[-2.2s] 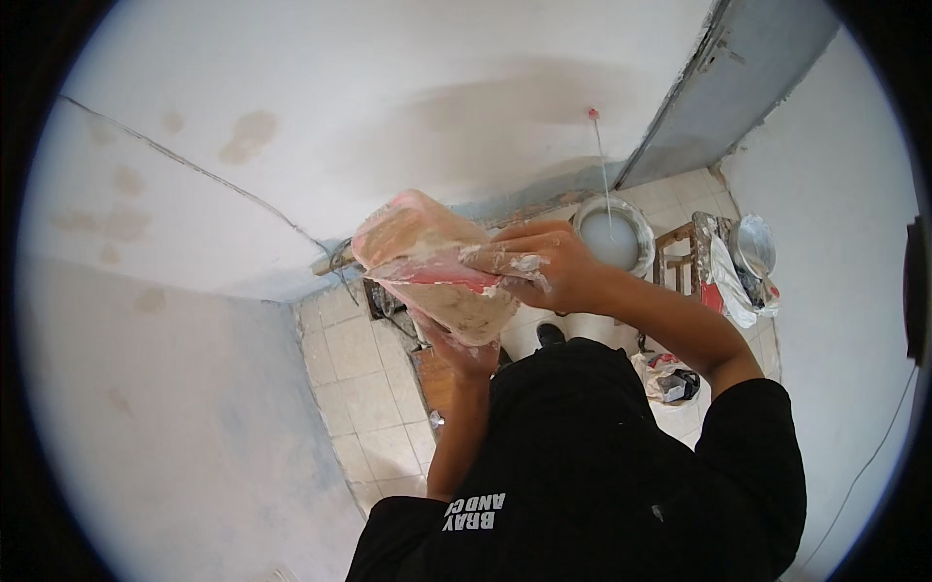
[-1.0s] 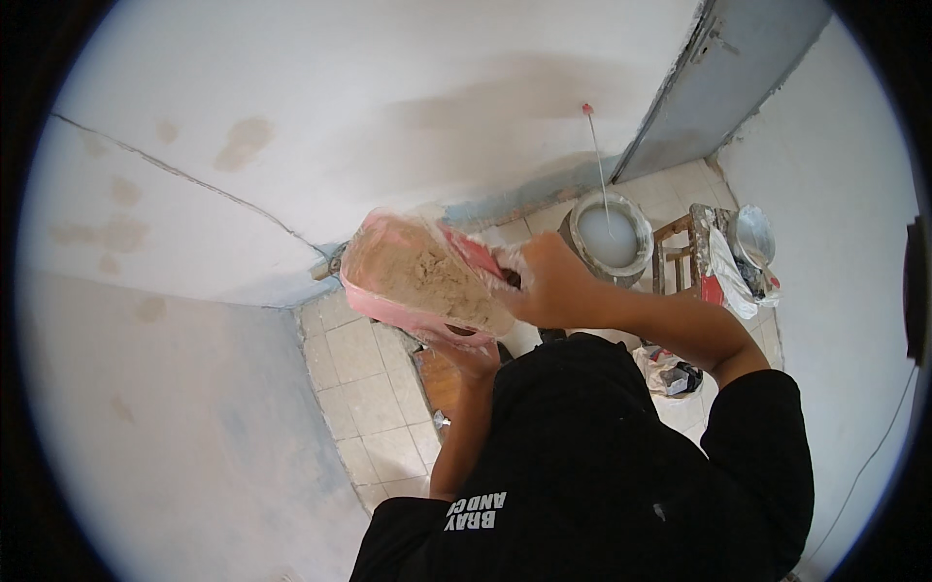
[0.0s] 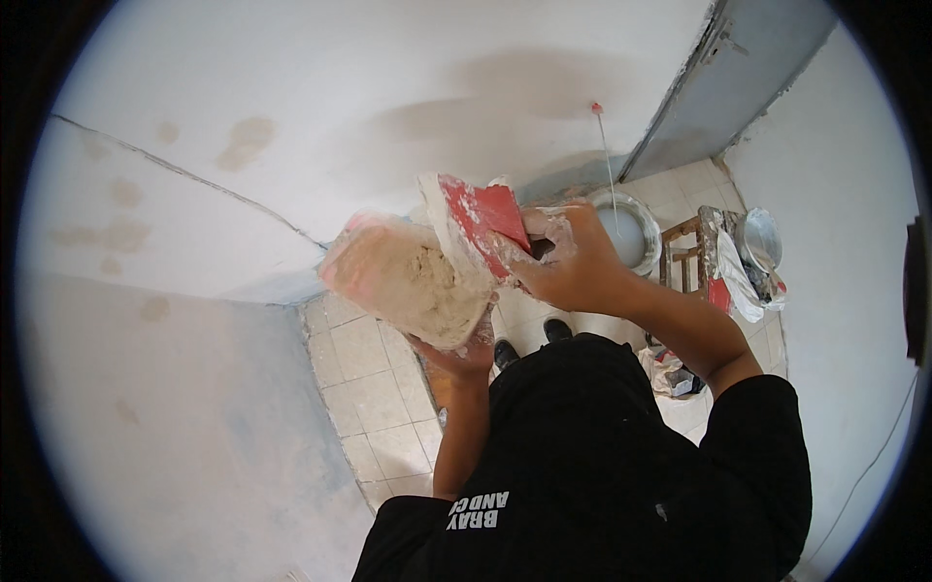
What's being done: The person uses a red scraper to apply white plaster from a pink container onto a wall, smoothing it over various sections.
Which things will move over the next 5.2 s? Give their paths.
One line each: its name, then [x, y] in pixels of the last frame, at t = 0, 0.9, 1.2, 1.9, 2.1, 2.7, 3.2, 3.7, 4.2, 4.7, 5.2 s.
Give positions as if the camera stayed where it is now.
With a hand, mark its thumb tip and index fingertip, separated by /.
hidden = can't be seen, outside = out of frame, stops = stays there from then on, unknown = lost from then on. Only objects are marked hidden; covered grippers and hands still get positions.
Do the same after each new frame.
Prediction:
pink plaster container: [408, 281] [408, 299] [408, 309] [419, 307] [420, 302] [419, 309] hidden hidden hidden hidden [472, 326]
red scraper: [475, 226] [437, 265] [417, 273] [411, 294] [400, 294] [416, 285] [446, 259] [417, 287] [395, 265] [424, 241] [496, 291]
left hand: [487, 308]/[394, 308] [374, 357]/[382, 290] [449, 337]/[378, 317] [480, 323]/[384, 350] [485, 322]/[391, 352] [474, 327]/[374, 360] unknown
right hand: [499, 254]/[497, 244] [468, 295]/[460, 272] [453, 300]/[434, 265] [479, 309]/[453, 291] [455, 297]/[425, 278] [475, 298]/[466, 282] [487, 286]/[478, 253] [451, 305]/[445, 294] [446, 292]/[441, 273] [460, 247]/[464, 213] [619, 237]/[608, 244]

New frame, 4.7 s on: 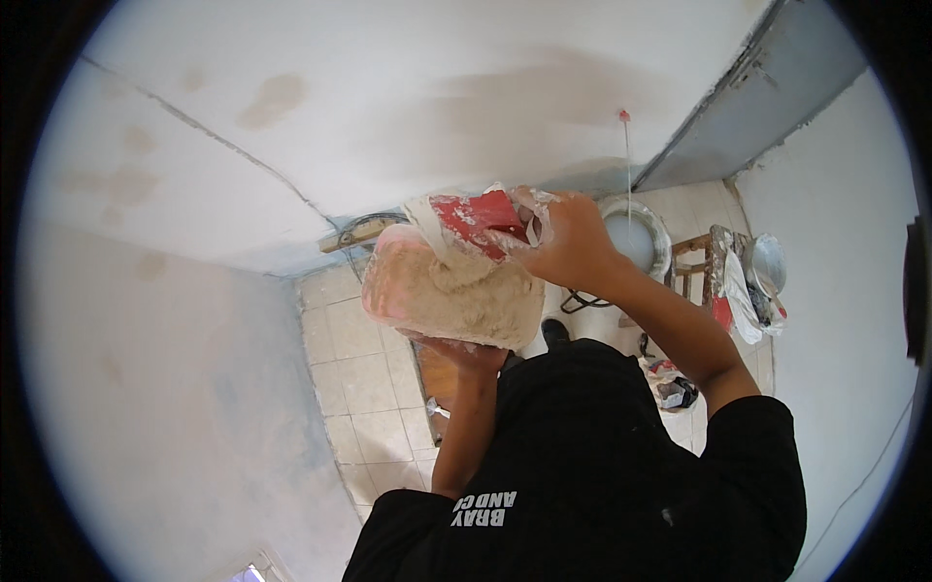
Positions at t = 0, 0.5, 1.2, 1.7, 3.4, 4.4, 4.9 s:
pink plaster container: hidden [490, 316] [541, 268] [568, 242] [516, 185] [416, 251] [368, 266]
red scraper: [466, 224] [516, 283] [567, 244] [595, 223] [545, 142] [396, 216] [389, 265]
right hand: [503, 234]/[510, 201] [636, 242]/[625, 248] [628, 221]/[623, 218] [652, 182]/[646, 186] [573, 162]/[565, 143] [430, 239]/[419, 218] [422, 289]/[416, 267]

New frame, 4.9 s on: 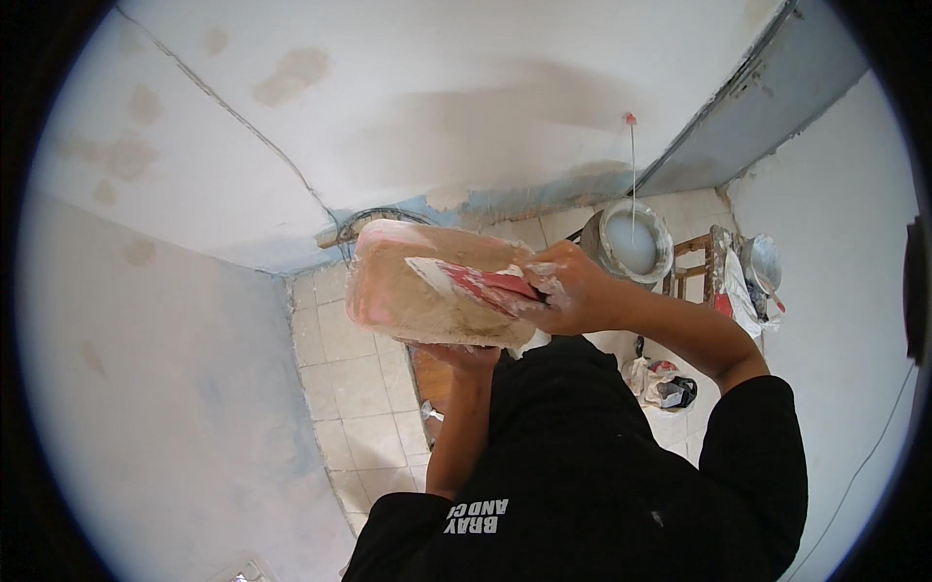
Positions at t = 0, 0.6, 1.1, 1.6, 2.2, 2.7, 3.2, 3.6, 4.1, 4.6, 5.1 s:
red scraper: [475, 285] [455, 258] [464, 286] [436, 247] [478, 266] [436, 238] [440, 268] [445, 321] [411, 286] [420, 289] [446, 299]
right hand: [513, 312]/[508, 288] [499, 284]/[483, 252] [509, 309]/[492, 282] [479, 277]/[465, 244] [507, 293]/[496, 271] [471, 272]/[457, 240] [485, 290]/[465, 264] [494, 321]/[467, 297] [463, 300]/[426, 274] [477, 283]/[443, 265] [498, 315]/[477, 294]

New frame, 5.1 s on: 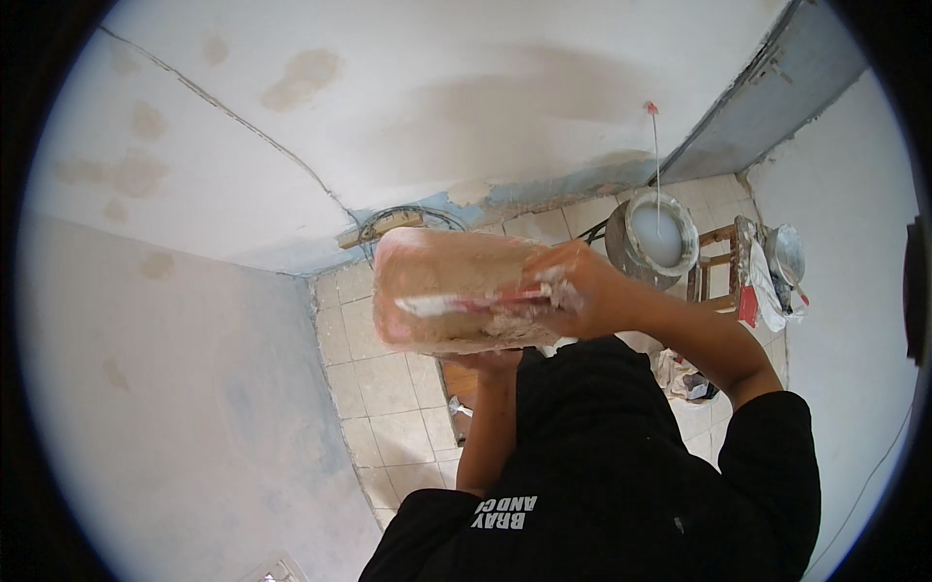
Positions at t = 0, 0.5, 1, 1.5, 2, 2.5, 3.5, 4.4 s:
red scraper: [478, 303] [474, 322] [498, 322] [452, 288] [485, 278] [493, 288] [461, 344] [457, 300]
right hand: [530, 317]/[508, 298] [528, 322]/[491, 305] [551, 324]/[518, 314] [505, 300]/[479, 274] [527, 300]/[510, 280] [533, 321]/[530, 305] [504, 341]/[473, 322] [500, 306]/[476, 291]

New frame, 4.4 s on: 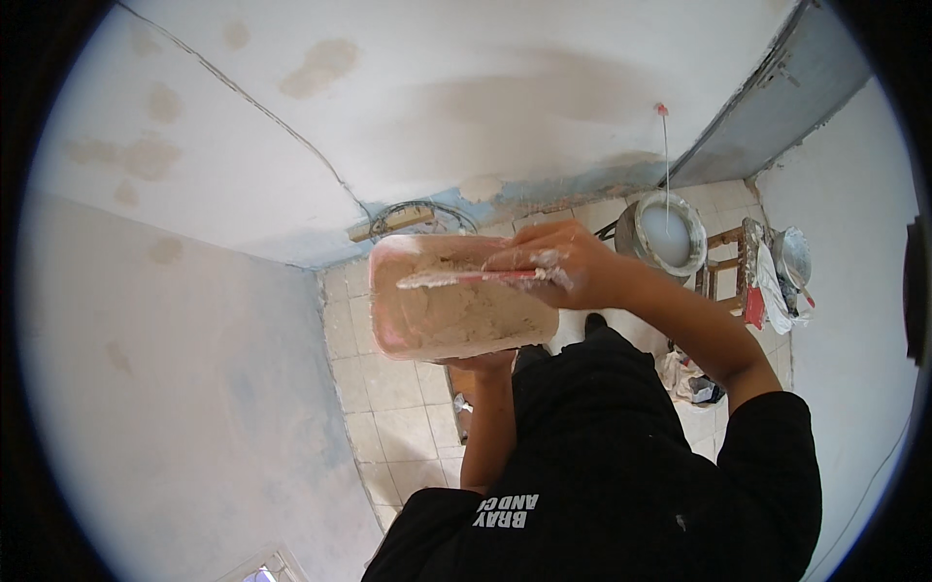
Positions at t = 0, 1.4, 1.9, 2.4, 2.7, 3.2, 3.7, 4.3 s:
red scraper: [470, 276] [474, 351] [443, 324] [442, 306] [467, 288] [468, 190] [443, 222] [449, 241]
right hand: [512, 284]/[490, 268] [539, 354]/[501, 339] [526, 325]/[521, 314] [532, 301]/[504, 285] [537, 273]/[506, 266] [521, 205]/[510, 154] [515, 239]/[480, 211] [513, 255]/[483, 236]

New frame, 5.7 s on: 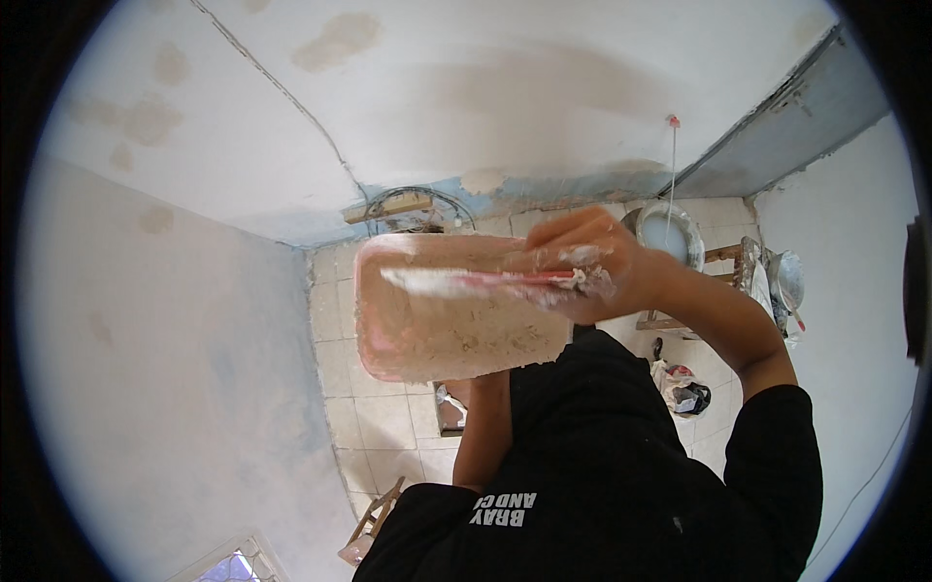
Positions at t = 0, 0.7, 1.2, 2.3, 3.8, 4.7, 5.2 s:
pink plaster container: [462, 308] [464, 303] [462, 299] hidden hidden [310, 301] [208, 323]
red scraper: [481, 282] [445, 285] [454, 279] [428, 218] [339, 171] [270, 269] [157, 297]
left hand: [480, 320]/[429, 275] [471, 322]/[433, 277] [444, 321]/[426, 275] unknown
right hand: [536, 304]/[506, 273] [499, 300]/[465, 272] [520, 285]/[479, 252] [476, 226]/[454, 214] [387, 159]/[372, 139] [293, 269]/[299, 254] [164, 306]/[164, 295]

